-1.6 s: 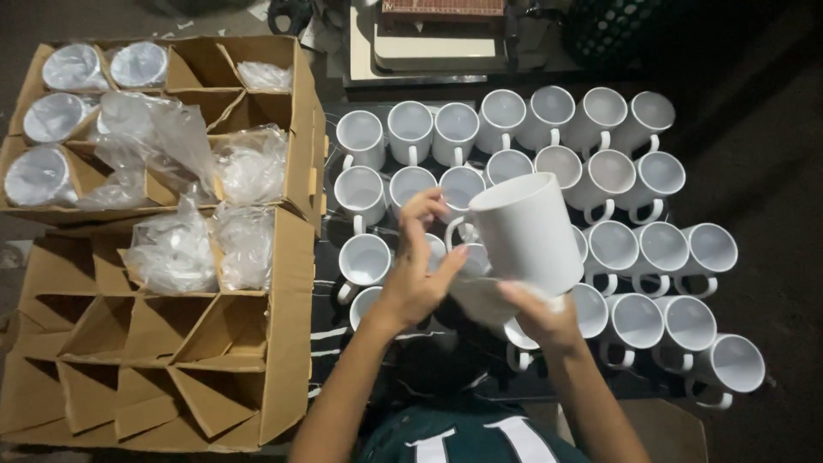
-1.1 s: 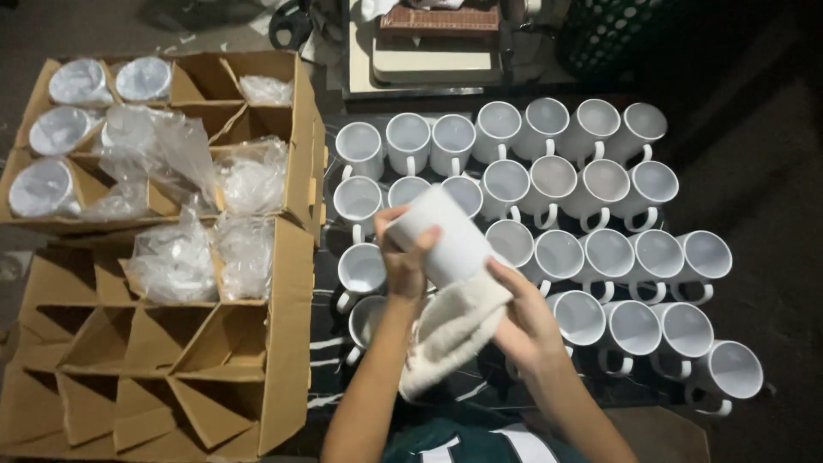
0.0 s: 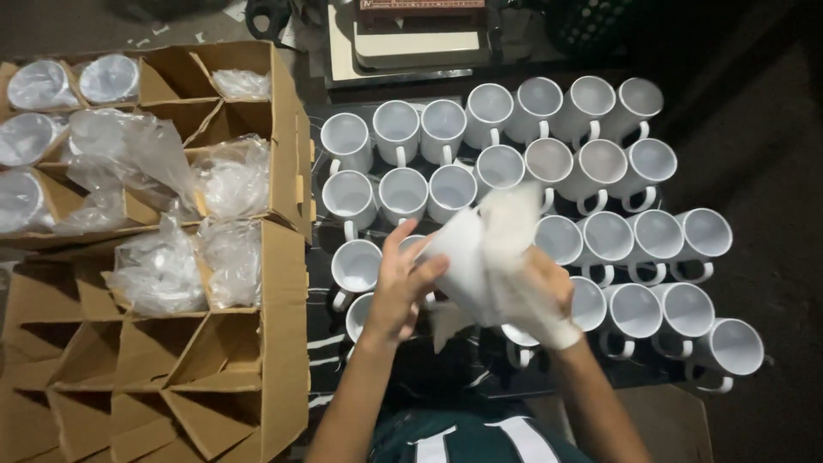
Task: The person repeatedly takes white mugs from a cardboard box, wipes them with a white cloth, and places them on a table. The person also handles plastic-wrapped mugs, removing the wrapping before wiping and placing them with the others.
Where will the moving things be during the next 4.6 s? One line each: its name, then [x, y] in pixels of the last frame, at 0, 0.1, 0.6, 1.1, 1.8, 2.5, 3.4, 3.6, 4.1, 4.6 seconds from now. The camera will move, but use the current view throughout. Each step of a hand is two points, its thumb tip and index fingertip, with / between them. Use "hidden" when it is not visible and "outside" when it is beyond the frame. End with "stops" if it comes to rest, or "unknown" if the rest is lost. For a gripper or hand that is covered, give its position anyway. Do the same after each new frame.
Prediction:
white mug: [460, 261] [438, 252] [470, 293] [435, 276] [462, 307] [449, 315] [392, 181] [404, 156] [440, 118] [443, 127]
white cloth: [517, 257] [491, 258] [541, 299] [493, 286] [448, 389] [521, 343] [505, 301] [500, 300] [495, 308] [497, 310]
left hand: [444, 259]/[420, 220] [442, 250]/[437, 221] [445, 313]/[435, 210] [387, 254]/[413, 235] [426, 274]/[421, 267] [401, 305]/[427, 304] [374, 187]/[391, 189] [387, 156]/[402, 157] [425, 116]/[440, 125] [427, 119]/[442, 126]
right hand: [479, 280]/[490, 241] [489, 286]/[492, 273] [493, 278]/[507, 256] [477, 278]/[499, 250] [488, 321]/[493, 294] [492, 337]/[482, 310] [522, 271]/[509, 273] [521, 277]/[508, 275] [515, 289]/[503, 285] [518, 287]/[507, 283]

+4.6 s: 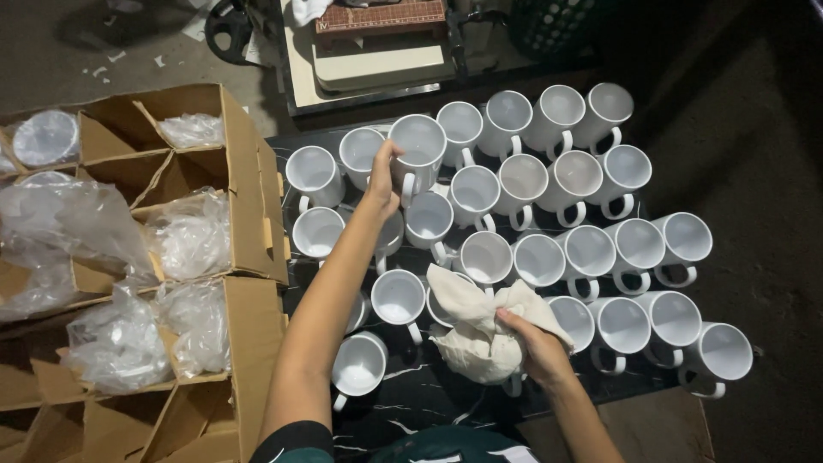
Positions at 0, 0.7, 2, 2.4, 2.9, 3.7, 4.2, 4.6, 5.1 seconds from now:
white cloth: [486, 329] [485, 326] [362, 302] stops
white mug: [46, 193] [46, 193] [39, 185] [54, 177] [56, 174] [18, 281] [314, 315] [352, 323] [442, 219]
clear plastic bag: hidden hidden [28, 192] [33, 185] [33, 183] outside [276, 358] [337, 368] [203, 179]
left hand: [398, 145]/[415, 149] [399, 149]/[399, 156] [162, 407]/[132, 373] [158, 359]/[147, 334] [169, 334]/[146, 313] [30, 385]/[14, 301] [289, 336]/[332, 301] [291, 334]/[325, 295] [95, 154]/[82, 117]
right hand: [504, 313]/[493, 308] [501, 316]/[490, 308] [73, 196]/[53, 189] [83, 213]/[93, 198] [111, 192]/[106, 189] [116, 251]/[118, 228] [341, 411]/[329, 396] [415, 329]/[408, 311] [499, 225]/[487, 222]

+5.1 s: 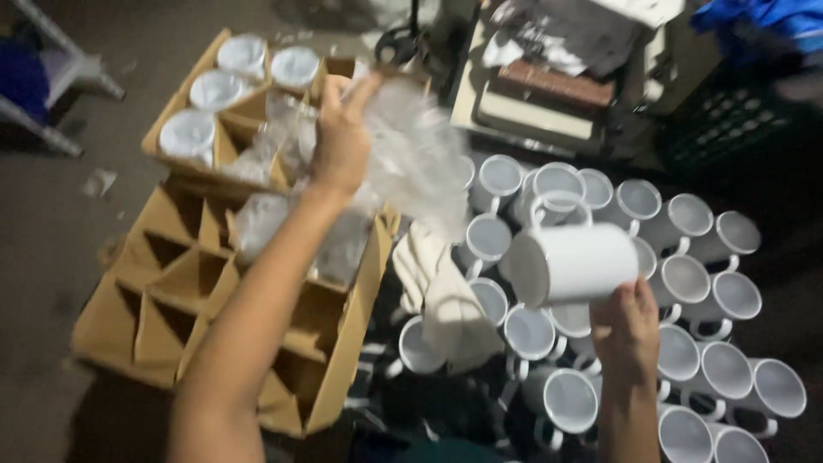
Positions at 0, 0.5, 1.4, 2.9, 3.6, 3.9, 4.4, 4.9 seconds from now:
white cloth: [444, 296] [444, 296] [444, 296] [557, 276] [561, 353] [542, 359] [518, 380] [520, 354]
white mug: [575, 264] [583, 326] [535, 345] [467, 271] [523, 311] [572, 270] [553, 299] [537, 261]
clear plastic bag: [414, 152] [398, 135] [395, 129] [404, 127] stops
left hand: [355, 105]/[363, 77] [374, 148]/[383, 140] [435, 163]/[410, 160] [417, 254]/[417, 278] [570, 284]/[536, 293] [542, 291]/[528, 287] [545, 278]/[560, 238] [543, 261]/[527, 232]
right hand: [629, 290]/[614, 283] [624, 351]/[615, 343] [580, 362]/[568, 348] [551, 297]/[546, 271] [504, 331]/[510, 308] [541, 319]/[542, 297] [609, 338]/[557, 298] [576, 325]/[548, 291]

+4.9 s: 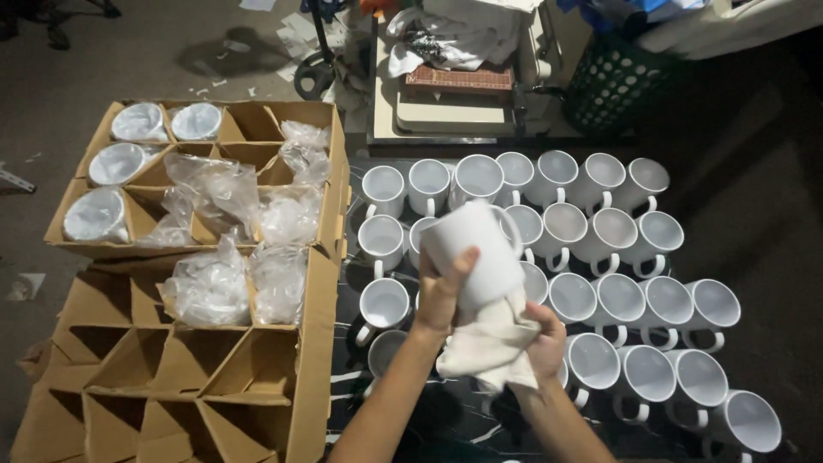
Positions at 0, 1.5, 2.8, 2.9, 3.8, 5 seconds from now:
white cloth: [491, 342] [599, 330] [538, 297] [528, 288] [557, 290] [546, 256]
white mug: [473, 255] [466, 269] [450, 263] [447, 269] [479, 266] [466, 273]
left hand: [474, 256]/[459, 229] [450, 265]/[448, 244] [404, 252]/[441, 237] [412, 274]/[441, 233] [453, 275]/[463, 258] [498, 316]/[457, 232]
right hand: [523, 307]/[493, 279] [548, 317]/[533, 262] [468, 294]/[465, 274] [472, 302]/[472, 259] [494, 276]/[510, 238] [504, 288]/[480, 238]

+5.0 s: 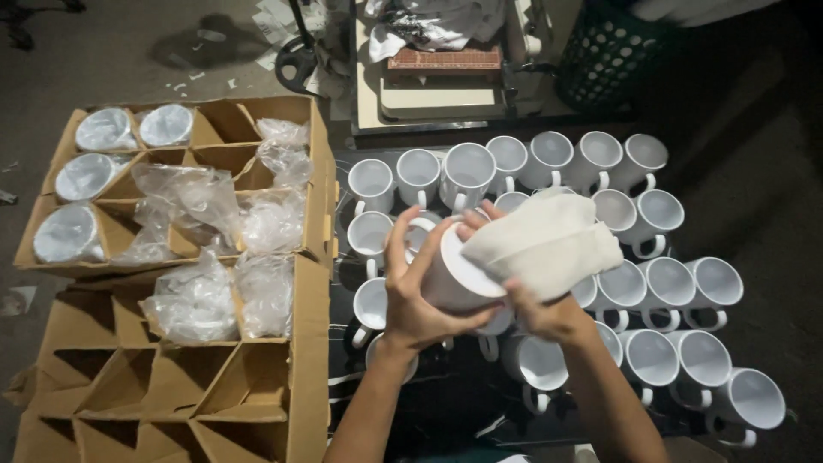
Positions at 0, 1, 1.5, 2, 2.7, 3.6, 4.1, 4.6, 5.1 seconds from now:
white cloth: [543, 244] [566, 333] [561, 301] [607, 237] [592, 186] [615, 207] [527, 319] [410, 296] [411, 296]
white mug: [460, 266] [480, 270] [510, 245] [557, 198] [544, 152] [537, 165] stops
white mug: [67, 234] [67, 234] [67, 234] [67, 234] [67, 234] [67, 234] [67, 234] [67, 234] [91, 228]
clear plastic bag: [68, 237] [68, 237] [68, 237] [68, 237] [68, 237] [68, 237] [68, 237] [68, 237] [100, 227]
left hand: [496, 308]/[449, 223] [455, 261]/[457, 245] [473, 228]/[511, 231] [519, 178]/[565, 194] [566, 175]/[571, 178] [556, 253]/[528, 223] [491, 336]/[512, 302] [352, 331]/[339, 297] [138, 237]/[130, 234]
right hand: [500, 281]/[473, 228] [521, 294]/[513, 282] [554, 310]/[542, 286] [584, 199]/[573, 205] [568, 150]/[564, 170] [574, 188]/[582, 193] [507, 353]/[499, 339] [429, 312]/[434, 295] [361, 299]/[368, 266]

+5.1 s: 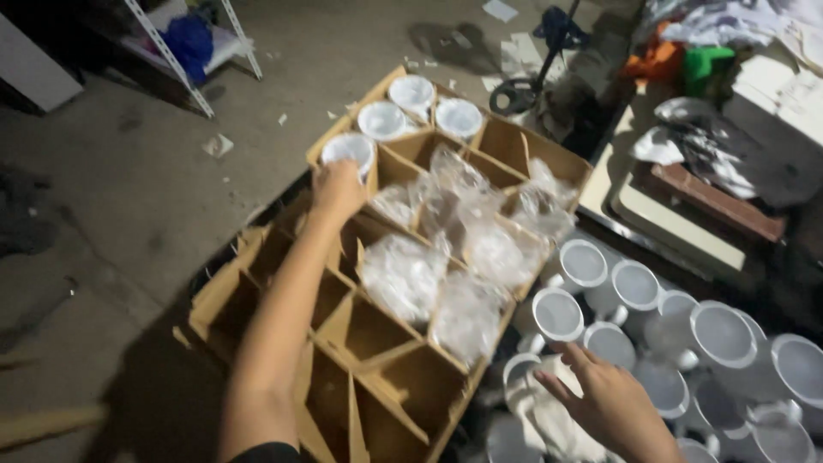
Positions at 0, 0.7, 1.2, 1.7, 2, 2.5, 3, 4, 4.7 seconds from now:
white mug: [347, 154] [345, 126] [480, 142] [598, 263] [572, 261] [594, 264] [599, 268] [399, 243] [405, 250]
clear plastic bag: [348, 156] [349, 131] [487, 153] [588, 275] [569, 274] [585, 274] [590, 273] [543, 95] [449, 193]
left hand: [361, 178]/[356, 171] [367, 155]/[367, 152] [496, 201]/[474, 183] [531, 332]/[522, 307] [551, 302]/[548, 273] [521, 279]/[517, 263] [541, 284]/[534, 255] [372, 262]/[373, 282] [382, 272]/[381, 287]
right hand: [539, 374]/[555, 343] [398, 144]/[400, 134] [545, 150]/[506, 130] [643, 265]/[616, 233] [595, 278]/[578, 259] [606, 277]/[589, 256] [628, 275]/[609, 251] [589, 59]/[612, 59] [452, 164]/[458, 170]

